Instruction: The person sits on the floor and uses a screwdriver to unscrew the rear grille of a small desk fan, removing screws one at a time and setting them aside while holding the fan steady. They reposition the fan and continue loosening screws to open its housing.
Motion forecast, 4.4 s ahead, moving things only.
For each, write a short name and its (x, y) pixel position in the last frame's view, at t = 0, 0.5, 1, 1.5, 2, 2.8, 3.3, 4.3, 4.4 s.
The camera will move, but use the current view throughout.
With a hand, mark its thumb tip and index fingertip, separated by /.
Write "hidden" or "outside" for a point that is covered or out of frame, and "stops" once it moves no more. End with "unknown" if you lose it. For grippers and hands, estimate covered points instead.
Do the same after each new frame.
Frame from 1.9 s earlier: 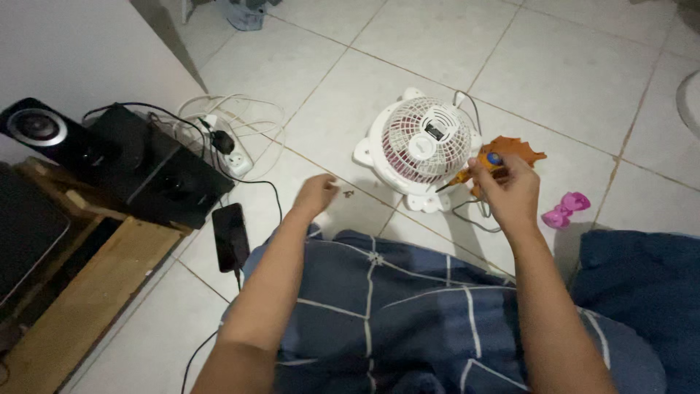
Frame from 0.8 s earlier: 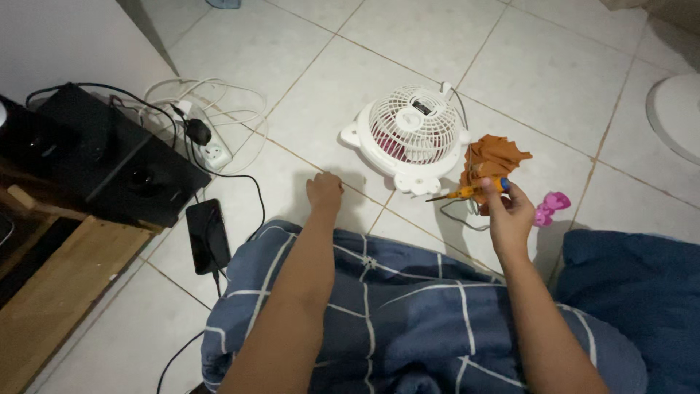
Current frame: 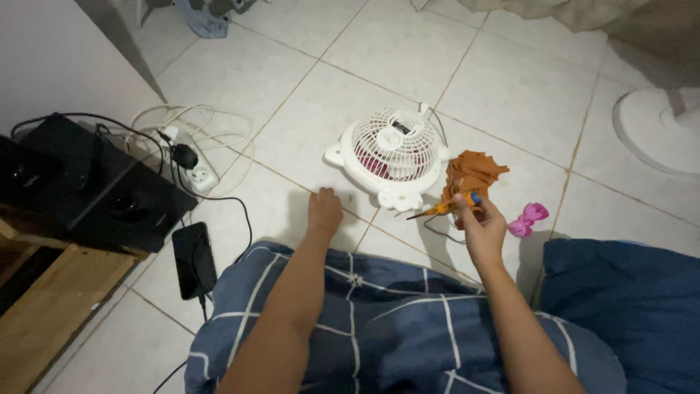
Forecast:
orange screwdriver with blue cap: (446, 206) (445, 201) (475, 207) (478, 208) (475, 207) (479, 208) (480, 208) (461, 199) (457, 197)
left hand: (338, 206)/(335, 202) (329, 188)/(326, 192) (381, 224)/(380, 219) (421, 261)/(419, 262) (420, 267)/(421, 266) (416, 260)/(414, 261) (368, 208)/(366, 207) (382, 191)/(385, 189) (382, 193)/(386, 191)
right hand: (459, 197)/(462, 197) (469, 191)/(464, 191) (515, 191)/(501, 195) (516, 191)/(497, 193) (514, 189)/(492, 195) (516, 191)/(499, 196) (517, 192)/(501, 195) (505, 187)/(481, 198) (502, 192)/(476, 199)

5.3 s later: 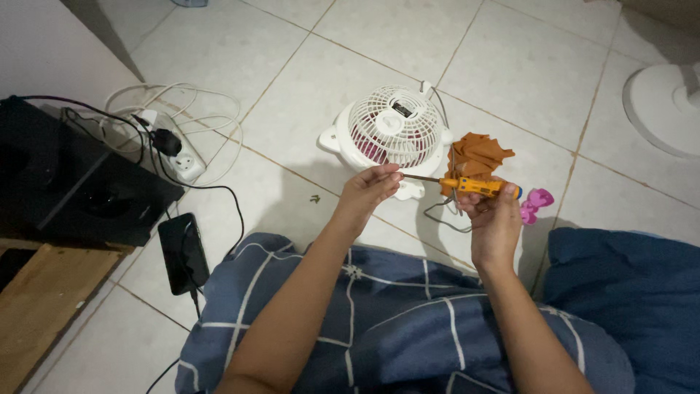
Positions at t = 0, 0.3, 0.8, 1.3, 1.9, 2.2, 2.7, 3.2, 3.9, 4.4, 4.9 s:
orange screwdriver with blue cap: (463, 184) (460, 184) (434, 191) (425, 185) (417, 187) (413, 186) (407, 194) stops
small metal screw: (400, 174) (397, 177) (378, 170) (375, 159) (364, 153) (366, 153) (363, 151) (369, 151) (370, 149) (374, 149) (381, 144)
left hand: (394, 178)/(397, 168) (393, 180)/(393, 168) (371, 171)/(372, 159) (371, 160)/(370, 150) (360, 154)/(356, 138) (360, 153)/(356, 137) (358, 152)/(356, 136) (360, 151)/(366, 145) (362, 148)/(370, 146) (366, 147)/(375, 147) (376, 152)/(385, 143)
right hand: (516, 186)/(487, 178) (509, 187)/(488, 177) (455, 209)/(457, 190) (467, 193)/(443, 198) (435, 215)/(440, 189) (437, 216)/(436, 194) (435, 211)/(417, 217) (445, 201)/(414, 213) (420, 223)/(429, 197) (422, 218)/(411, 203) (425, 212)/(406, 207)

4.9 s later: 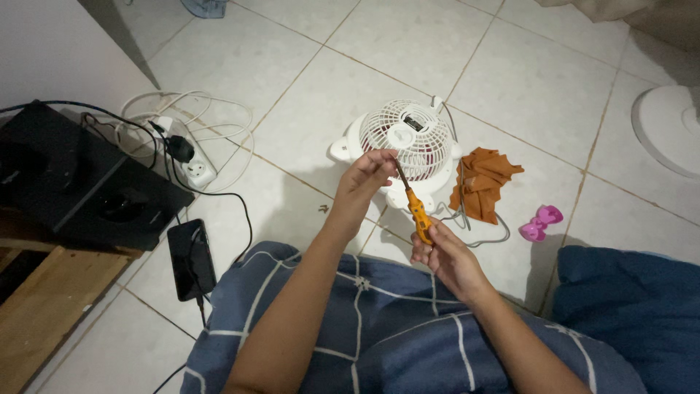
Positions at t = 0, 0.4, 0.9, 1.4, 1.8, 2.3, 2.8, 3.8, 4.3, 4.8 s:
orange screwdriver with blue cap: (416, 206) (416, 205) (415, 208) (422, 213) (419, 213) (416, 211) (407, 205) (456, 179) (480, 172) (495, 167)
small metal screw: (394, 158) (395, 158) (387, 164) (384, 162) (380, 160) (381, 161) (384, 159) (452, 118) (485, 103) (501, 98)
left hand: (389, 166)/(397, 156) (390, 165)/(398, 155) (379, 161)/(384, 158) (376, 161)/(384, 159) (371, 159)/(380, 160) (373, 159)/(381, 161) (375, 159)/(386, 159) (419, 242)/(393, 200) (361, 175)/(354, 164) (346, 167)/(342, 164)
right hand: (435, 226)/(416, 220) (435, 226)/(416, 223) (436, 227)/(421, 221) (430, 242)/(444, 224) (427, 242)/(438, 229) (422, 242)/(436, 224) (418, 235)/(415, 214) (464, 210)/(454, 194) (489, 201)/(473, 189) (503, 197)/(490, 189)

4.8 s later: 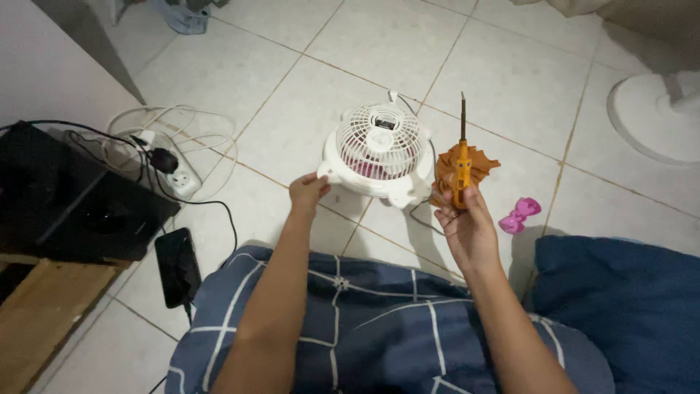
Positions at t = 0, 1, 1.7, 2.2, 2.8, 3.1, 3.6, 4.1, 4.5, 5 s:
orange screwdriver with blue cap: (463, 162) (458, 185) (458, 203) (450, 213) (441, 212) (437, 211) (430, 210) (414, 206) (412, 197) (409, 196)
small metal screw: (463, 95) (426, 143) (419, 187) (408, 201) (401, 204) (400, 205) hidden hidden hidden hidden
left hand: (328, 171)/(324, 168) (367, 202)/(360, 194) (368, 207)/(354, 198) (368, 207)/(353, 197) (368, 207)/(353, 196) (367, 207)/(353, 197) (367, 207)/(354, 198) (368, 207)/(354, 198) (367, 208)/(350, 197) (365, 209)/(348, 197)
right hand: (472, 190)/(460, 184) (481, 200)/(471, 199) (487, 207)/(484, 212) (473, 211)/(471, 217) (459, 210)/(457, 211) (452, 207)/(453, 207) (429, 212)/(439, 206) (411, 216)/(419, 199) (419, 205)/(413, 192) (410, 203)/(411, 192)

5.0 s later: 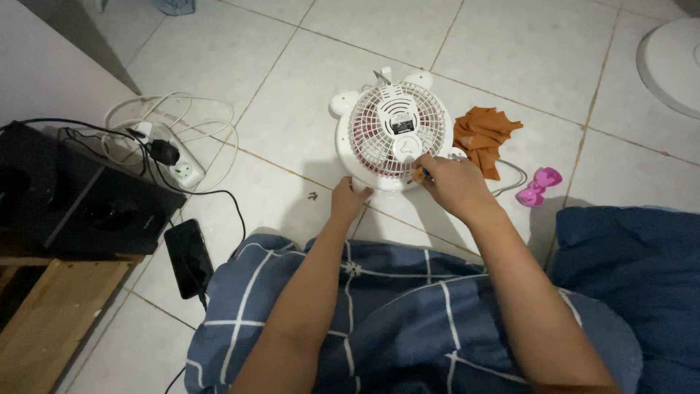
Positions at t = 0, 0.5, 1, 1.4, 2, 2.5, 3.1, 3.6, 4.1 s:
left hand: (373, 189)/(355, 178) (410, 180)/(408, 159) (417, 181)/(417, 164) (416, 186)/(417, 164) stops
right hand: (420, 181)/(420, 169) (414, 176)/(431, 169) (422, 180)/(425, 158) (402, 178)/(419, 162) (422, 177)/(427, 159) (417, 177)/(424, 164) (422, 174)/(421, 157) (411, 164)/(437, 165) (417, 178)/(429, 168)

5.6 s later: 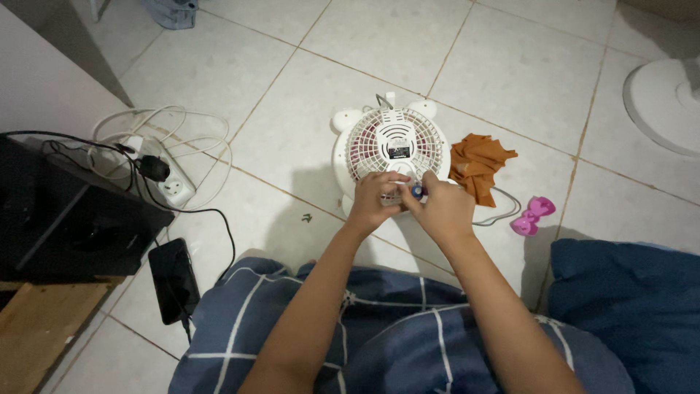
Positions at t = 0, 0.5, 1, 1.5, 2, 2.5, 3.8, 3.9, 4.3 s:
left hand: (403, 208)/(408, 188) (413, 207)/(407, 192) (403, 200)/(404, 175) (386, 220)/(380, 159) (382, 212)/(385, 159) (378, 211)/(388, 160) (385, 206)/(385, 161) stops
right hand: (401, 190)/(424, 191) (415, 200)/(417, 186) (410, 185)/(429, 194) (431, 202)/(432, 183) (407, 206)/(427, 197) (405, 196)/(434, 198) (425, 205)/(434, 184) (428, 204)/(428, 188) (407, 195)/(422, 197)

